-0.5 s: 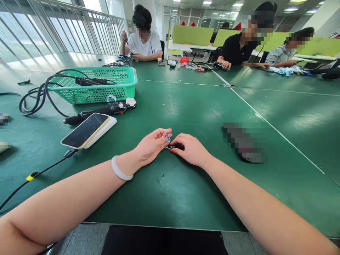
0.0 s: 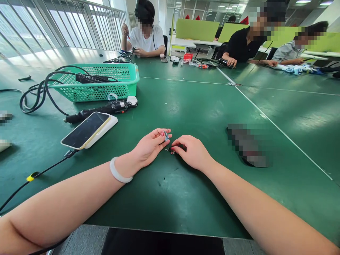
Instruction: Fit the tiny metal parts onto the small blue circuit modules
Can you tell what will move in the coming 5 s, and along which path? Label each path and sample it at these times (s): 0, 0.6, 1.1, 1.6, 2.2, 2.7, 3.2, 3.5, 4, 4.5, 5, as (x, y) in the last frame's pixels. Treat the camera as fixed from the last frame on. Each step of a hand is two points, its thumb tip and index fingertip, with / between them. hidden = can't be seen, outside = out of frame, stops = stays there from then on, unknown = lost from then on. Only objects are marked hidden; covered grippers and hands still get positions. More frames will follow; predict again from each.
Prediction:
small blue circuit module: (166, 136) (169, 137) (172, 142) (172, 142) (173, 143) (173, 143) (172, 139) (166, 136) (173, 143) (173, 145) (166, 134)
tiny bent metal contact: (172, 149) (173, 146) (175, 142) (175, 142) (176, 143) (176, 143) hidden hidden hidden hidden hidden
tiny bent metal contact: hidden (172, 152) (172, 152) (172, 152) (172, 152) (172, 152) (172, 152) (172, 152) (176, 143) (172, 145) hidden
left hand: (167, 134)/(168, 133) (169, 135)/(171, 132) (175, 145)/(177, 136) (176, 146)/(178, 138) (176, 150)/(179, 138) (175, 148)/(179, 138) (173, 141)/(175, 135) (166, 136)/(169, 132) (174, 145)/(174, 140) (176, 149)/(176, 140) (166, 135)/(164, 131)
right hand: (174, 147)/(173, 150) (176, 144)/(175, 145) (180, 141)/(176, 142) (180, 143)/(176, 144) (177, 142)/(179, 134) (177, 143)/(179, 131) (178, 141)/(180, 133) (177, 149)/(174, 152) (182, 142)/(178, 145) (178, 143)/(173, 145) (173, 152)/(172, 152)

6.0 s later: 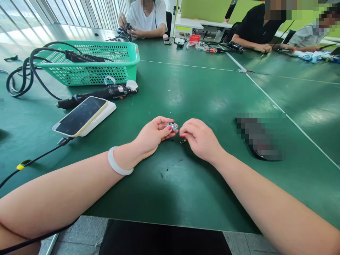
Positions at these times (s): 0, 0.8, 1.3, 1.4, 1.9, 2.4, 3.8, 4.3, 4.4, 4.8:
small blue circuit module: (173, 127) (178, 131) (170, 124) (171, 124) (173, 128) (175, 129) (173, 127) (175, 132) (175, 132) (177, 135)
tiny rectangular metal clip: (183, 142) (183, 142) (183, 142) (183, 142) (183, 142) (183, 142) (182, 138) (181, 138) (181, 138) (180, 135)
left hand: (173, 127)/(173, 123) (177, 129)/(179, 127) (171, 126)/(170, 120) (173, 126)/(172, 120) (180, 133)/(173, 127) (180, 133)/(174, 126) (176, 130)/(172, 124) (180, 137)/(176, 128) (180, 137)/(176, 129) (182, 140)/(178, 132)
right hand: (183, 132)/(181, 139) (190, 128)/(184, 134) (177, 137)/(175, 140) (181, 132)/(178, 135) (184, 131)/(181, 133) (182, 131)/(178, 133) (190, 138)/(182, 142) (188, 136)/(186, 140) (189, 135)/(187, 140) (187, 130)/(184, 136)

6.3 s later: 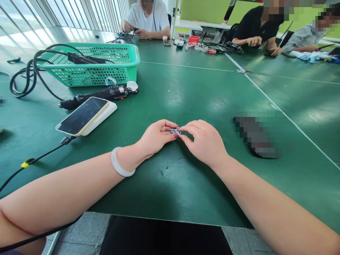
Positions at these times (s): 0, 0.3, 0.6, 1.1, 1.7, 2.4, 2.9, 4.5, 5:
left hand: (178, 136)/(177, 128) (178, 135)/(176, 128) (179, 137)/(178, 130) (179, 138)/(179, 131) (179, 137)/(179, 131) (178, 136)/(177, 125) (175, 128)/(178, 123) unknown
right hand: (181, 134)/(179, 132) (181, 133)/(179, 131) (181, 133)/(179, 135) (181, 133)/(181, 137) (182, 133)/(181, 137) (181, 134)/(180, 131) (176, 132)/(176, 131) (188, 130)/(184, 130) (192, 129)/(185, 127)

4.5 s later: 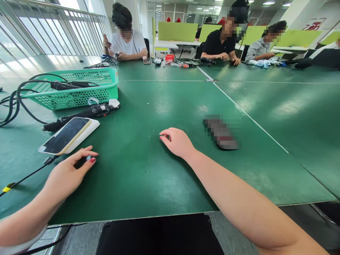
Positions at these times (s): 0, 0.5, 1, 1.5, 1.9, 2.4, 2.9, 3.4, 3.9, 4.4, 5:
small blue circuit module: hidden (141, 128) (127, 132) (139, 128) (144, 132) (146, 134) (153, 138) stops
right hand: (162, 137)/(160, 137) (167, 135)/(161, 134) (163, 139)/(159, 136) (162, 139)/(158, 137) (157, 143)/(153, 143) (157, 139)/(157, 139) (152, 137)/(155, 137) (152, 135)/(155, 136) (150, 136)/(154, 137) (152, 137)/(155, 138) (154, 135)/(155, 137)

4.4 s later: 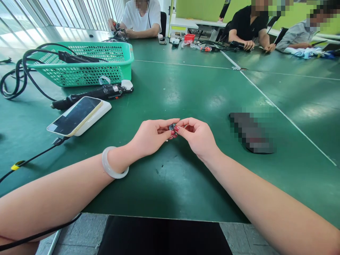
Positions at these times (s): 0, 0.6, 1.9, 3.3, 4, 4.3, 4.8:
small blue circuit module: (172, 127) (172, 127) (169, 128) (169, 125) (172, 131) (172, 131) (166, 119)
left hand: (176, 133)/(180, 120) (177, 132)/(179, 120) (170, 129)/(171, 124) (168, 125)/(169, 122) (176, 132)/(175, 129) (177, 130)/(175, 130) (165, 119)/(168, 118)
right hand: (174, 127)/(176, 128) (176, 125)/(176, 127) (176, 130)/(174, 134) (182, 131)/(177, 132) (178, 128)/(176, 132) (178, 129)/(174, 133) (180, 127)/(177, 128)

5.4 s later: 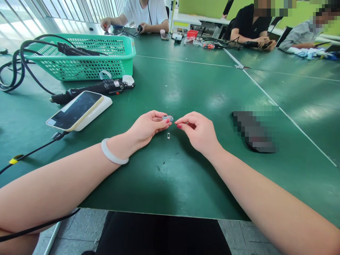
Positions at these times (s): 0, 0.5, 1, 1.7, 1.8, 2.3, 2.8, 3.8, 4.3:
small blue circuit module: (168, 118) (171, 123) (164, 114) (168, 120) (169, 121) (169, 122) (172, 126) stops
tiny rectangular metal clip: (168, 135) (168, 135) (168, 135) (174, 135) (172, 136) (174, 134) (183, 126) (176, 128) hidden
left hand: (170, 121)/(167, 117) (175, 124)/(170, 122) (164, 115)/(162, 113) (170, 123)/(167, 118) (172, 124)/(168, 119) (173, 126)/(168, 120) (177, 132)/(172, 124) stops
right hand: (178, 125)/(174, 126) (179, 122)/(172, 124) (169, 136)/(168, 134) (175, 133)/(173, 134) (174, 133)/(174, 136) (179, 131)/(176, 133) (188, 124)/(185, 129) (181, 125)/(177, 130) (179, 131)/(176, 126)

